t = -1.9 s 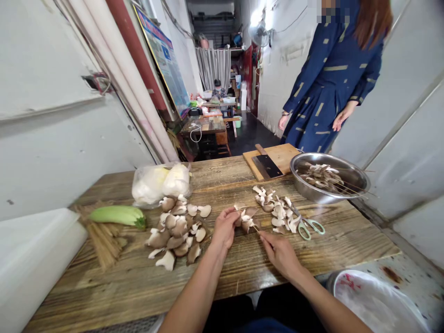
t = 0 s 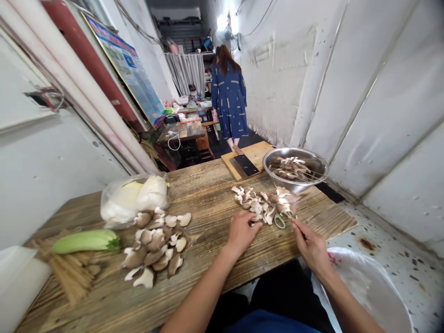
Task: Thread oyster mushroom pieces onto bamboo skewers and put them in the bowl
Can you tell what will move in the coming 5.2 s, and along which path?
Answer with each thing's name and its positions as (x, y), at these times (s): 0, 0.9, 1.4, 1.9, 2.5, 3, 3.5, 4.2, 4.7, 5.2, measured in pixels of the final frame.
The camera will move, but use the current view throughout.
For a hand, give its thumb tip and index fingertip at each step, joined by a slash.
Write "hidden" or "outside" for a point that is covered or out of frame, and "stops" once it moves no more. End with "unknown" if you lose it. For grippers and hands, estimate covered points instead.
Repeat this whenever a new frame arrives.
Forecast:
bamboo skewer loaded with mushrooms: (284, 206) (237, 224) (235, 221) (233, 222) (233, 222) (233, 223) (251, 209) (263, 210) (263, 210) (237, 222)
small oyster mushroom piece: (254, 220) (216, 214) (213, 212) (213, 212) (214, 212) (218, 215) hidden hidden hidden hidden
small oyster mushroom piece: hidden (253, 224) (253, 224) (253, 224) (253, 224) (253, 224) (253, 224) (252, 225) (246, 220) (217, 210)
left hand: (259, 224)/(259, 217) (214, 210)/(214, 207) (211, 207)/(210, 207) (211, 207)/(209, 205) (214, 208)/(210, 203) (217, 211)/(213, 203) (206, 206)/(207, 208) (255, 227)/(258, 221) (249, 221)/(248, 220) (218, 209)/(216, 208)
right hand: (295, 228)/(289, 219) (254, 240)/(246, 234) (251, 237)/(244, 232) (249, 238)/(242, 233) (249, 239)/(242, 234) (249, 239)/(241, 234) (261, 227)/(255, 219) (273, 228)/(267, 222) (275, 228)/(268, 221) (256, 239)/(247, 235)

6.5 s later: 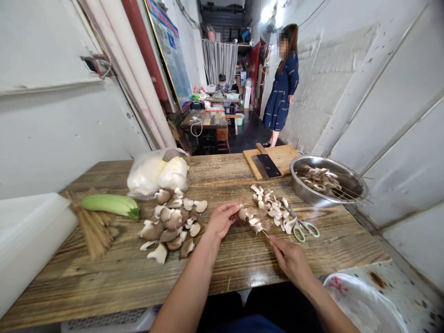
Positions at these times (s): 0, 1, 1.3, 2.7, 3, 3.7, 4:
bamboo skewer loaded with mushrooms: (256, 223) (255, 222) (255, 221) (267, 208) (305, 169) (311, 176) hidden
right hand: (273, 245)/(265, 238) (271, 244)/(263, 236) (272, 243)/(263, 235) (283, 227)/(274, 229) (329, 190)/(322, 195) (317, 185)/(321, 180) (308, 200)/(311, 207)

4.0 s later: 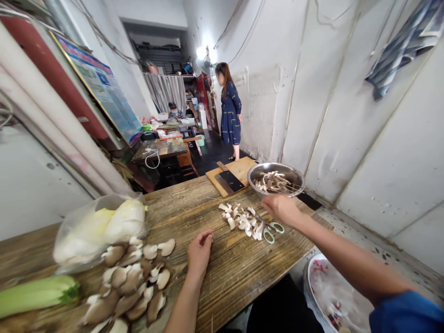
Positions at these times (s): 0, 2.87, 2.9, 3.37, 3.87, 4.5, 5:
left hand: (214, 234)/(214, 231) outside outside outside unknown

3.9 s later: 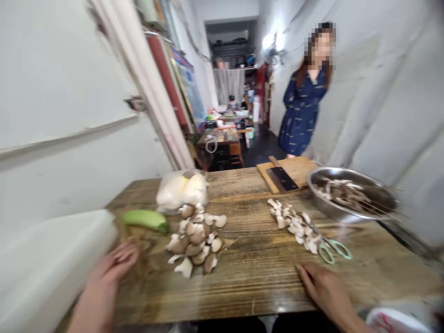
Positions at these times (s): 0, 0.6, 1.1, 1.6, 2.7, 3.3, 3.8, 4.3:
small bunch of bamboo skewers: hidden hidden hidden (131, 242) (268, 213) (325, 223) (323, 222) (327, 223)
fan-shaped oyster mushroom piece: hidden hidden hidden hidden hidden hidden (277, 215) (265, 216)
right hand: (298, 270)/(300, 280) (141, 266)/(144, 270) unknown

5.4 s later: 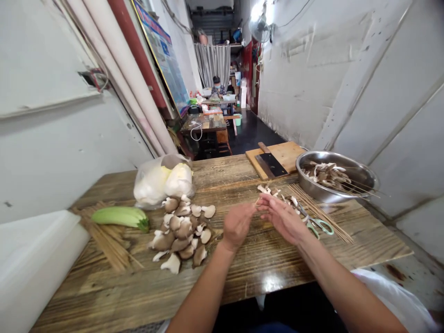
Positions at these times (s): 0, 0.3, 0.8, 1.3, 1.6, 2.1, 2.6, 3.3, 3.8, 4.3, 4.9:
single bamboo skewer: (266, 203) (274, 199) (260, 198) (245, 217) (240, 218) (241, 218) (241, 218) (247, 214) (249, 215) (274, 198) (262, 203)
fan-shaped oyster mushroom piece: hidden hidden (240, 210) (226, 198) (220, 198) (221, 200) (221, 200) (242, 202) (248, 205) (272, 190) (261, 195)
small oyster mushroom piece: hidden hidden hidden hidden hidden hidden hidden hidden hidden (270, 208) (262, 215)
left hand: (252, 214)/(252, 210) (254, 215)/(255, 208) (240, 214)/(239, 210) (225, 203)/(224, 201) (216, 202)/(216, 202) (215, 203)/(216, 203) (216, 203)/(217, 203) (236, 205)/(236, 207) (245, 209)/(244, 210) (267, 209)/(274, 205) (262, 220)/(266, 214)
right hand: (270, 204)/(264, 200) (271, 196)/(273, 195) (262, 203)/(261, 205) (252, 223)/(245, 219) (253, 227)/(244, 223) (253, 227)/(244, 224) (253, 227)/(244, 223) (254, 222)/(247, 222) (253, 221)/(249, 227) (275, 201)/(268, 200) (267, 209)/(260, 208)

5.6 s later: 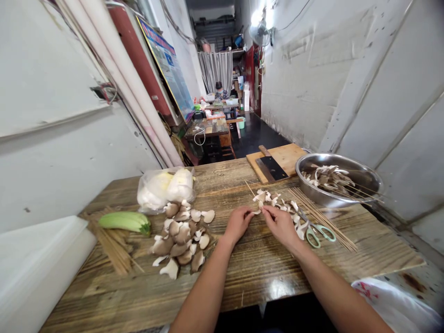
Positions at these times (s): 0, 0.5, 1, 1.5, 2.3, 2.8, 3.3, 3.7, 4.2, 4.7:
single bamboo skewer: (260, 203) (246, 217) (243, 218) (244, 219) (246, 217) (245, 218) (249, 215) (275, 196) (274, 202) (254, 213)
fan-shaped oyster mushroom piece: (259, 198) (245, 212) (244, 213) (244, 214) (245, 213) (245, 212) (249, 208) (277, 191) (275, 197) (255, 208)
small oyster mushroom piece: (256, 213) (228, 200) (222, 200) (224, 200) (225, 200) (225, 201) (244, 209) (272, 188) (269, 195) (249, 209)
small oyster mushroom piece: hidden hidden hidden hidden hidden hidden hidden hidden (259, 202) (232, 206)
left hand: (255, 214)/(254, 212) (226, 201)/(227, 201) (222, 201)/(221, 199) (223, 201)/(222, 200) (224, 201)/(222, 200) (226, 202)/(224, 203) (244, 209)/(241, 209) (250, 210)/(248, 206) (263, 205)/(260, 203) (235, 207)/(231, 202)
right hand: (264, 211)/(258, 209) (253, 224)/(246, 227) (252, 226)/(246, 229) (252, 227)/(246, 229) (253, 226)/(247, 228) (252, 226)/(247, 230) (254, 222)/(249, 226) (279, 205)/(273, 202) (278, 210)/(271, 207) (263, 223)/(257, 224)

